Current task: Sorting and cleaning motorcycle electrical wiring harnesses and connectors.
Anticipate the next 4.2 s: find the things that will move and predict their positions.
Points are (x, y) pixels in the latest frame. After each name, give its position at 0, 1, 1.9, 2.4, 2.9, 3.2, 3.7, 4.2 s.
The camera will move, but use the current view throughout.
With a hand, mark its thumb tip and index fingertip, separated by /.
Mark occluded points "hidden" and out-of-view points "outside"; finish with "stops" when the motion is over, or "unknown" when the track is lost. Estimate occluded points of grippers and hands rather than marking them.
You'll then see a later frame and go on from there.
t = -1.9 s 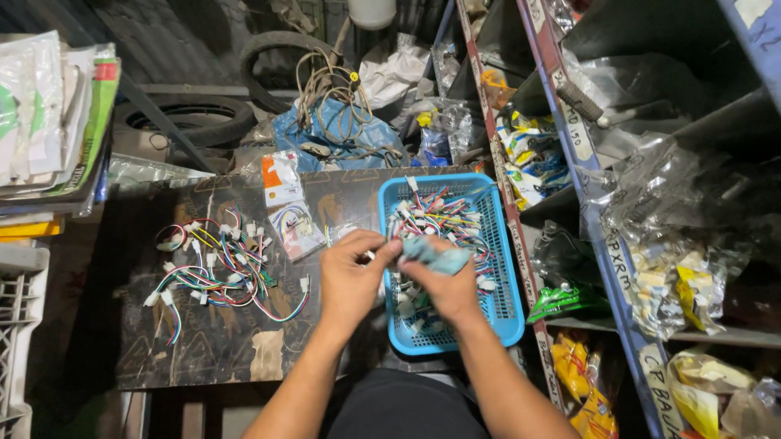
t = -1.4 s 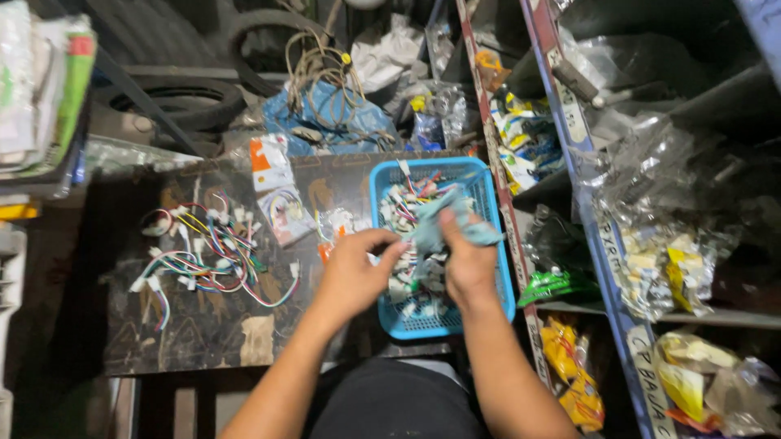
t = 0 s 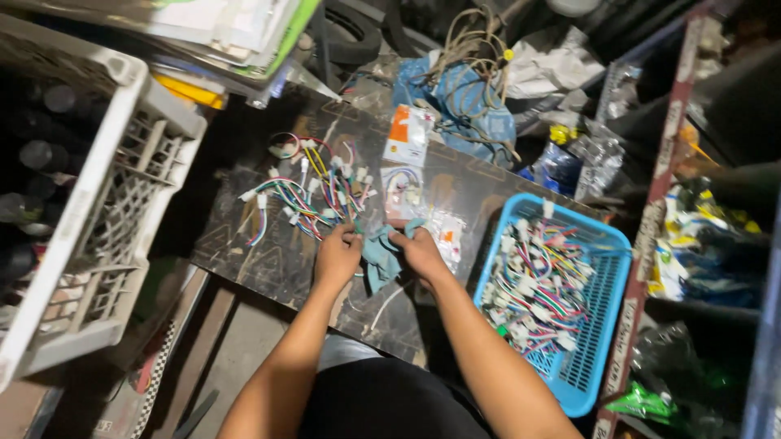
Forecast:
light blue cleaning cloth: (383, 254) (365, 206) (448, 279) (587, 247) (575, 267) (585, 273) (610, 279) (577, 295)
wire harness with tan and white connectors: (351, 222) (343, 194) (438, 235) (494, 246) (557, 295) (572, 319) (562, 314) (550, 329)
left hand: (359, 239)/(355, 233) (347, 208)/(349, 196) (433, 235)/(435, 232) (513, 258)/(506, 241) (563, 301)/(582, 279) (569, 315)/(600, 298) (576, 324)/(573, 307) (584, 342)/(574, 326)
right hand: (386, 232)/(386, 228) (357, 190)/(373, 196) (451, 245)/(451, 236) (636, 270)/(627, 253) (580, 287)/(560, 295) (564, 296)/(565, 298) (644, 303)/(628, 284) (584, 316)/(563, 323)

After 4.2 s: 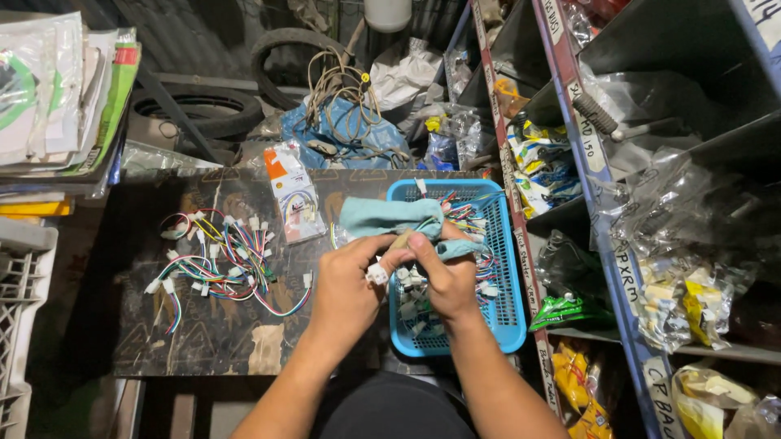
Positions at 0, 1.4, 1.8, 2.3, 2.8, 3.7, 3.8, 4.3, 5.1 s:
light blue cleaning cloth: (405, 221) (473, 210) (444, 229) (479, 217) (459, 230) (432, 248) (431, 247) (435, 261) (431, 274)
wire harness with tan and white connectors: (390, 255) (394, 248) (406, 247) (396, 237) (394, 236) (382, 245) (380, 244) (382, 242) (383, 249)
left hand: (411, 252)/(405, 244) (410, 247)/(395, 226) (423, 257)/(406, 225) (400, 231)/(410, 204) (403, 234)/(415, 204) (394, 249)/(399, 223) (391, 248)/(398, 225) (391, 236)/(404, 227) (382, 236)/(400, 246)
right hand: (413, 234)/(408, 249) (500, 218)/(470, 208) (437, 244)/(435, 252) (498, 228)/(485, 219) (458, 241)/(462, 217) (400, 242)/(406, 235) (400, 243)/(407, 237) (406, 233)/(402, 232) (415, 237)/(396, 243)

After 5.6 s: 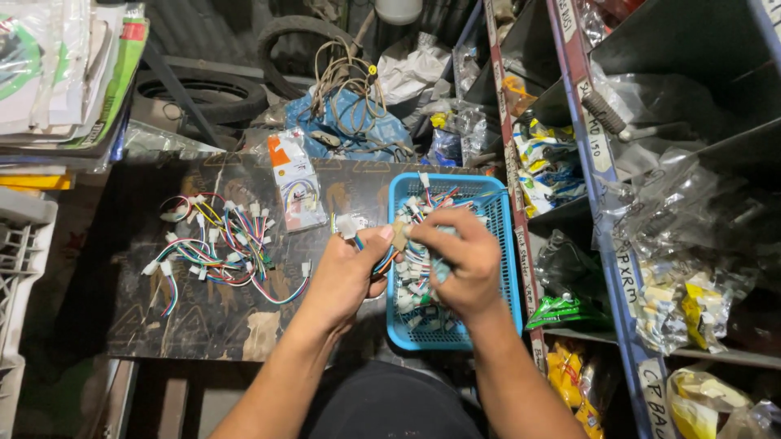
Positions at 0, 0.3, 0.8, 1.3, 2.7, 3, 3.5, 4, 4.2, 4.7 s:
light blue cleaning cloth: (441, 271) (436, 271) (432, 266) (444, 264) (447, 257) (453, 265) (461, 253) (462, 255) (469, 252) (472, 258)
wire harness with tan and white connectors: (388, 244) (389, 239) (384, 232) (384, 234) (401, 238) (406, 240) (410, 243) (411, 239) (425, 246) (426, 243)
left hand: (387, 234)/(402, 245) (389, 231)/(405, 235) (398, 240)/(402, 210) (400, 240)/(402, 211) (411, 240)/(424, 211) (414, 241)/(429, 214) (416, 244)/(430, 215) (417, 242)/(429, 211) (438, 253)/(440, 221) (442, 247)/(443, 213)
right hand: (431, 237)/(407, 234) (430, 238)/(402, 234) (430, 239)/(397, 231) (439, 236)/(405, 229) (436, 246)/(436, 232) (428, 247)/(438, 250) (433, 233)/(448, 238) (430, 241)/(442, 247) (452, 221)/(465, 228) (442, 243)/(458, 245)

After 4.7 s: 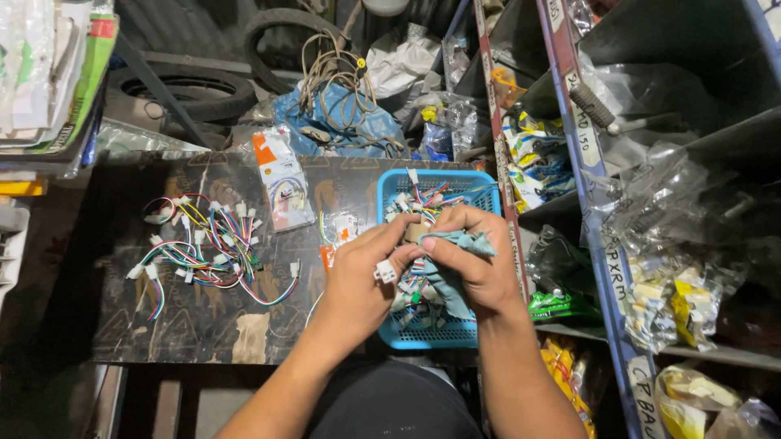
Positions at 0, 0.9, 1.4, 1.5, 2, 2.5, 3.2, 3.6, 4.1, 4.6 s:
wire harness with tan and white connectors: (406, 245) (415, 253) (421, 254) (413, 249) (397, 240) (393, 240) (396, 248) (398, 242) (395, 240) (407, 248)
left hand: (421, 250)/(422, 214) (430, 255)/(428, 217) (436, 255)/(436, 217) (429, 253)/(428, 212) (425, 257)/(417, 222) (404, 246)/(406, 223) (406, 251)/(408, 229) (406, 243)/(410, 223) (403, 240)/(405, 221) (424, 253)/(418, 226)
right hand: (422, 245)/(440, 246) (433, 240)/(459, 242) (439, 236)/(461, 242) (426, 250)/(448, 252) (430, 240)/(448, 238) (416, 245)/(436, 249) (424, 244)/(442, 249) (416, 251)/(437, 260) (421, 243)/(439, 252) (437, 235)/(455, 244)

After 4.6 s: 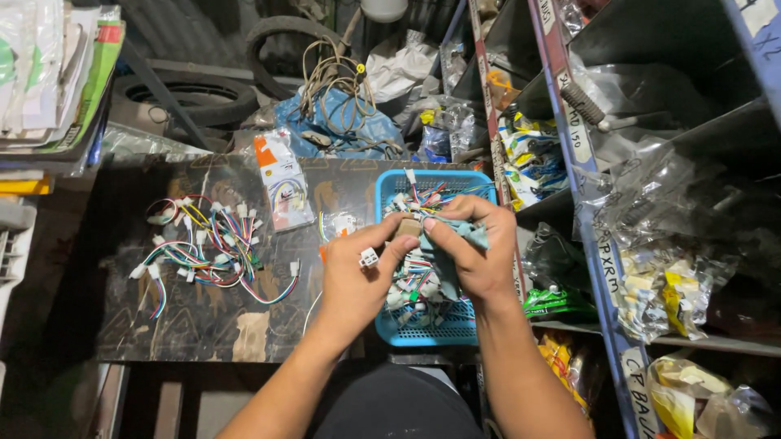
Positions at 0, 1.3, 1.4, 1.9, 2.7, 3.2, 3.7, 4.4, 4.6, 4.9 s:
light blue cleaning cloth: (451, 246) (468, 250) (471, 247) (449, 254) (432, 253) (426, 244) (419, 262) (405, 270) (409, 265) (424, 248)
wire harness with tan and white connectors: (398, 237) (392, 232) (393, 233) (395, 249) (395, 242) (387, 251) (393, 248) (380, 258) (394, 267) (390, 240)
left hand: (415, 240)/(409, 215) (399, 238)/(407, 213) (400, 236)/(408, 212) (392, 248)/(405, 234) (389, 245)/(397, 228) (396, 241)/(399, 229) (400, 239)/(400, 232) (390, 230)/(402, 231) (388, 241)/(407, 235) (395, 227)/(399, 226)
right hand: (428, 223)/(446, 232) (467, 231)/(463, 215) (459, 225)/(456, 208) (419, 247)/(416, 233) (423, 233)/(419, 229) (402, 240)/(391, 217) (429, 209)/(396, 227) (412, 236)/(404, 226) (424, 223)/(409, 230) (454, 196)/(428, 209)

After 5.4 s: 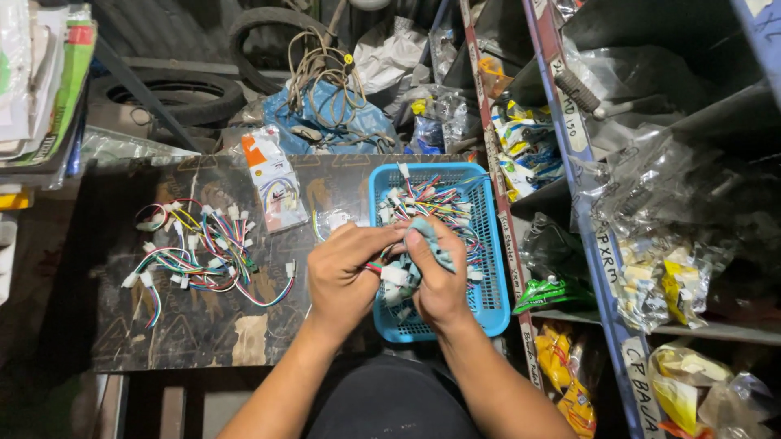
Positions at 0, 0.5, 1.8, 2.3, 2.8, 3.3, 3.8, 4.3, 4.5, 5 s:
light blue cleaning cloth: (417, 256) (432, 251) (444, 247) (446, 249) (444, 244) (444, 244) (434, 239) (437, 245) (429, 243) (434, 249)
wire harness with tan and white connectors: (389, 262) (394, 259) (401, 262) (400, 260) (404, 264) (402, 260) (398, 246) (390, 243) (387, 254) (392, 247)
left hand: (401, 240)/(409, 237) (400, 247)/(405, 242) (383, 249)/(413, 244) (381, 246)/(407, 244) (375, 258)/(410, 246) (378, 253)/(413, 243) (404, 247)/(400, 219) (388, 228)/(386, 248) (394, 236)/(395, 249) (393, 236)/(393, 250)
right hand: (411, 232)/(397, 226) (459, 207)/(433, 223) (421, 247)/(447, 260) (422, 250)/(442, 258) (415, 248)/(440, 262) (417, 249)/(443, 261) (429, 223)/(438, 227) (426, 249)/(415, 213) (401, 243)/(428, 254) (413, 236)/(438, 252)

